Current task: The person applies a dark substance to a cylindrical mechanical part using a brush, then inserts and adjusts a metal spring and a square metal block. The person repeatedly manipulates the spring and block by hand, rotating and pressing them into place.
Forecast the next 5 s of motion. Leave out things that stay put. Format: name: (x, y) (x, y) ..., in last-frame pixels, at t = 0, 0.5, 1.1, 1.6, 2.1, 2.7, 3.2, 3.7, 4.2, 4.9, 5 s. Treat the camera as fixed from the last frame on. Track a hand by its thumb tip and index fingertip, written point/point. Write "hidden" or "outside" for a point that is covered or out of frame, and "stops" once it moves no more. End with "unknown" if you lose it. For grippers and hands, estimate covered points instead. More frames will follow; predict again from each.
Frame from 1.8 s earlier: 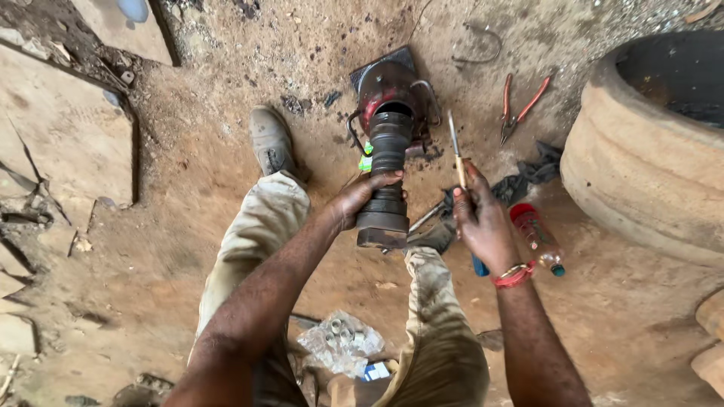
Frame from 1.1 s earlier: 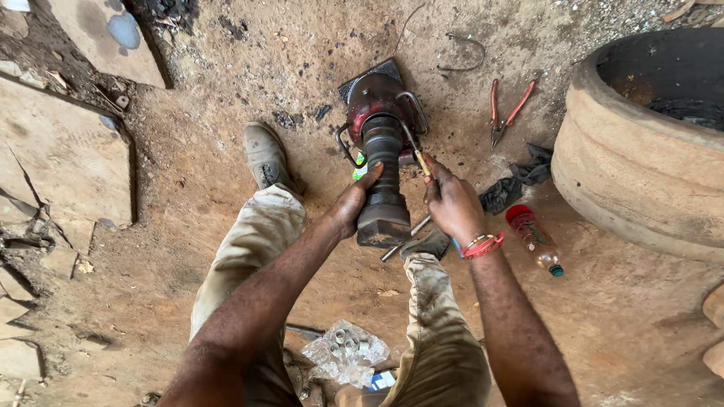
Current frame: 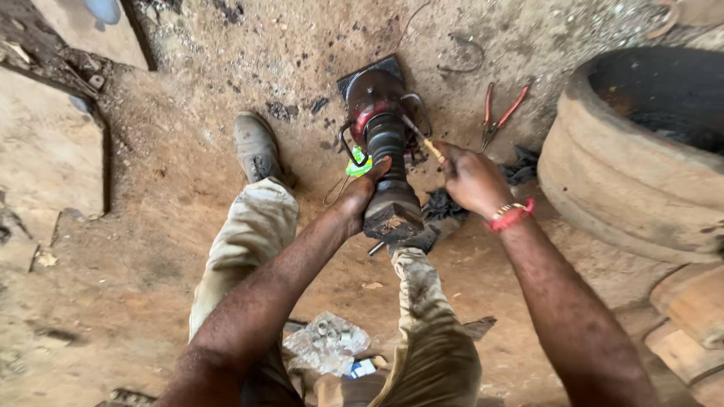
dark threaded jack ram with square metal head: (390, 187) (388, 189) (383, 193) (376, 196) (374, 196) (377, 193) (389, 187) (383, 184) (369, 184) (375, 183) (375, 182)
long screwdriver with blue handle: (447, 162) (442, 150) (422, 101) (432, 99) (444, 117) (461, 140) (457, 140) (452, 156) (429, 173) (443, 170) (443, 170)
left hand: (389, 158)/(402, 173) (386, 158)/(400, 174) (376, 167)/(395, 179) (366, 168)/(383, 177) (366, 169)/(380, 180) (369, 174)/(388, 183) (377, 158)/(395, 166) (378, 150)/(401, 162) (367, 153)/(385, 166) stops
right hand: (445, 165)/(436, 144) (439, 160)/(437, 151) (387, 123)/(395, 124) (405, 124)/(411, 120) (416, 134)/(418, 132) (421, 135)/(434, 150) (444, 156)/(425, 142) (432, 157)/(420, 159) (406, 166)/(397, 167) (420, 164)/(411, 169) (418, 165)/(411, 169)

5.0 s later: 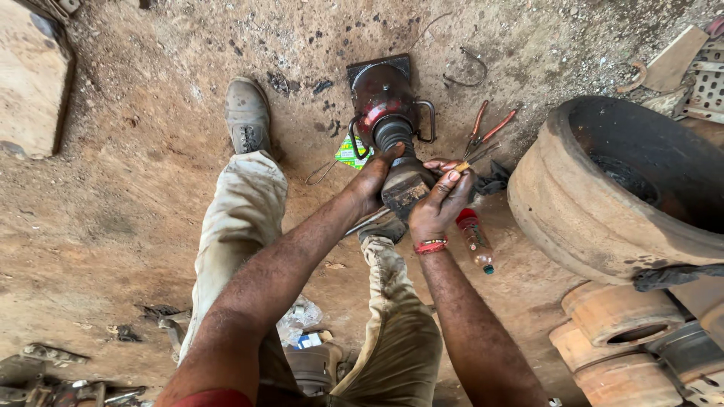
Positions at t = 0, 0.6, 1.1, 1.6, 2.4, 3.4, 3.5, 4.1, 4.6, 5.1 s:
dark threaded jack ram with square metal head: (404, 172) (408, 183) (399, 180) (398, 168) (399, 160) (380, 147) (379, 147) (405, 173) (403, 169) (405, 167)
long screwdriver with blue handle: (457, 171) (418, 152) (406, 219) (390, 174) stops
left hand: (401, 143)/(413, 153) (417, 159)/(405, 159) (431, 164)/(382, 135) (428, 149)/(370, 133) (423, 138)/(398, 131) (385, 130)/(377, 108) (378, 129)/(383, 113) (411, 162)/(407, 149) (407, 155)/(404, 146) (416, 149)/(409, 141)
right hand: (455, 170)/(443, 170) (449, 181)/(437, 176) (482, 268)/(470, 260) (415, 181)/(419, 173) (381, 144)/(371, 147) (413, 152)/(416, 149) (414, 152)/(417, 149) (406, 141)/(395, 143) (405, 141)/(397, 138) (377, 141)/(374, 145)

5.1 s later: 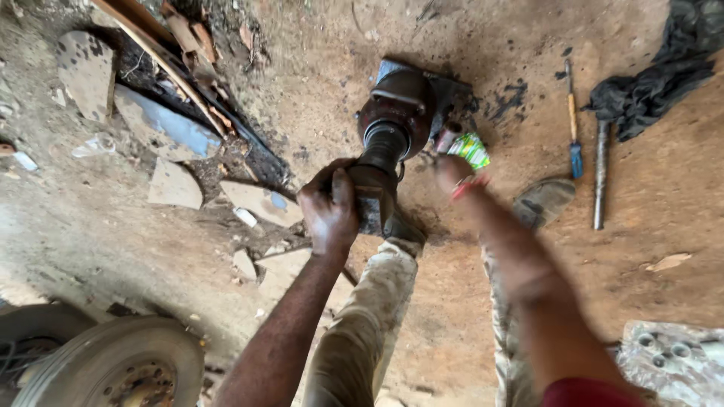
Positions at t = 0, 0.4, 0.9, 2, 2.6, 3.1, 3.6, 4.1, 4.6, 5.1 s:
right hand: (420, 155)/(429, 157) (430, 147)/(433, 145) (427, 109)/(421, 112) (431, 117)/(419, 108) (422, 134)/(443, 130) (415, 136)/(435, 123) (418, 118)/(424, 123) (421, 140)/(438, 127) (421, 118)/(425, 118) (422, 141)/(417, 121)

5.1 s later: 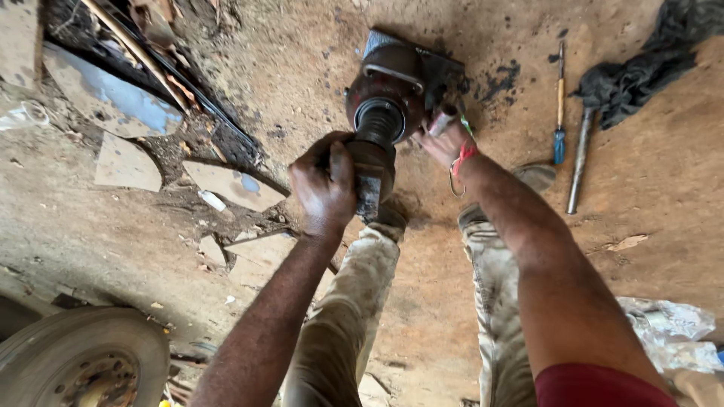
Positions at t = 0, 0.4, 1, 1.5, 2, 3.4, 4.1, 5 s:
dark threaded jack ram with square metal head: (372, 162) (370, 161) (349, 148) (345, 154) (349, 154) (356, 141) (356, 151) (354, 143)
left hand: (338, 144)/(347, 133) (328, 137)/(346, 139) (283, 127)/(327, 138) (289, 125)/(325, 132) (294, 130)/(329, 134) (306, 118)/(334, 120) (309, 121)/(338, 125) (309, 113)/(333, 115)
right hand: (416, 123)/(411, 101) (448, 143)/(409, 123) (428, 128)/(387, 123) (419, 136)/(378, 129) (423, 126)/(387, 128) (425, 107)/(385, 114) (426, 109)/(387, 115) (411, 108)/(389, 108)

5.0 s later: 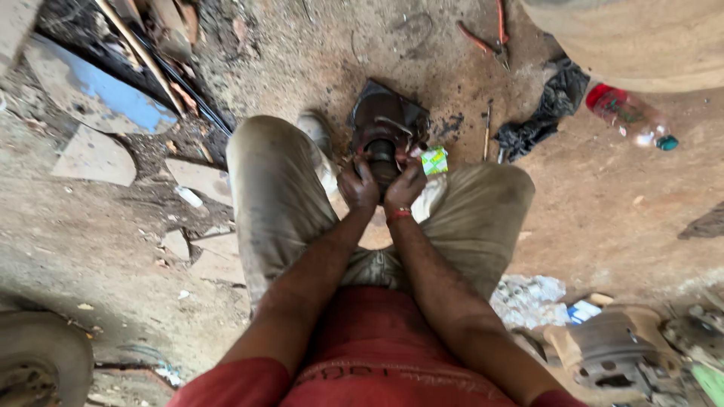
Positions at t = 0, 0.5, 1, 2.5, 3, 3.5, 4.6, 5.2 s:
dark threaded jack ram with square metal head: (382, 170) (383, 168) (383, 168) (383, 189) (387, 198) (382, 180) (372, 198) (382, 196)
left hand: (358, 150)/(368, 150) (358, 151)/(361, 141) (359, 151)/(363, 141) (323, 145)/(344, 127) (403, 187)/(372, 157) (399, 170)/(363, 145) (394, 170)/(372, 141) (352, 199)/(338, 157)
right hand: (420, 154)/(404, 150) (422, 149)/(411, 139) (420, 151)/(405, 142) (444, 156)/(419, 158) (400, 153)/(399, 148) (390, 204)/(388, 195) (360, 192)/(353, 179) (386, 189)/(378, 148)

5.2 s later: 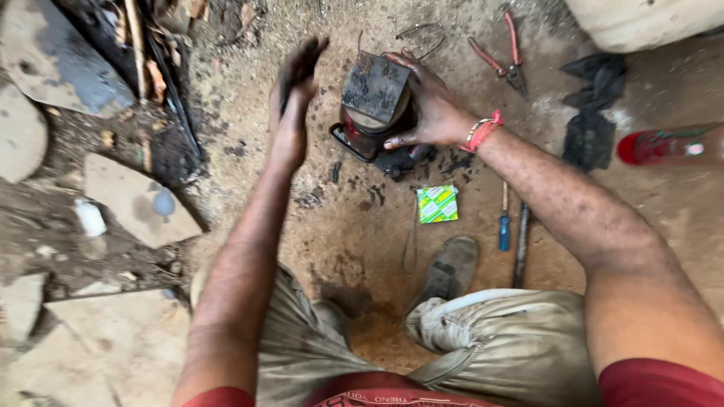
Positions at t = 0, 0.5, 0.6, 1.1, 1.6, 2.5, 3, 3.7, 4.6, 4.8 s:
dark threaded jack ram with square metal head: (377, 95) (384, 95) (386, 96) (382, 91) (401, 86) (384, 95) (384, 90) (389, 89) (381, 93) (379, 93)
left hand: (323, 80)/(317, 37) (371, 27)/(398, 32) (377, 29)/(401, 34) (347, 140)/(336, 97) (376, 125)/(357, 90) (355, 126)/(345, 98) (360, 124)/(352, 100) (355, 119)/(347, 96) (375, 140)/(346, 89) (375, 129)/(348, 74)
right hand: (378, 148)/(380, 48) (367, 138)/(364, 63) (356, 139)/(367, 69) (380, 143)/(392, 55) (387, 127)/(381, 71) (371, 140)/(379, 85) (381, 140)/(377, 81) (388, 145)/(386, 82) (384, 145)/(376, 75) (380, 140)/(382, 68)

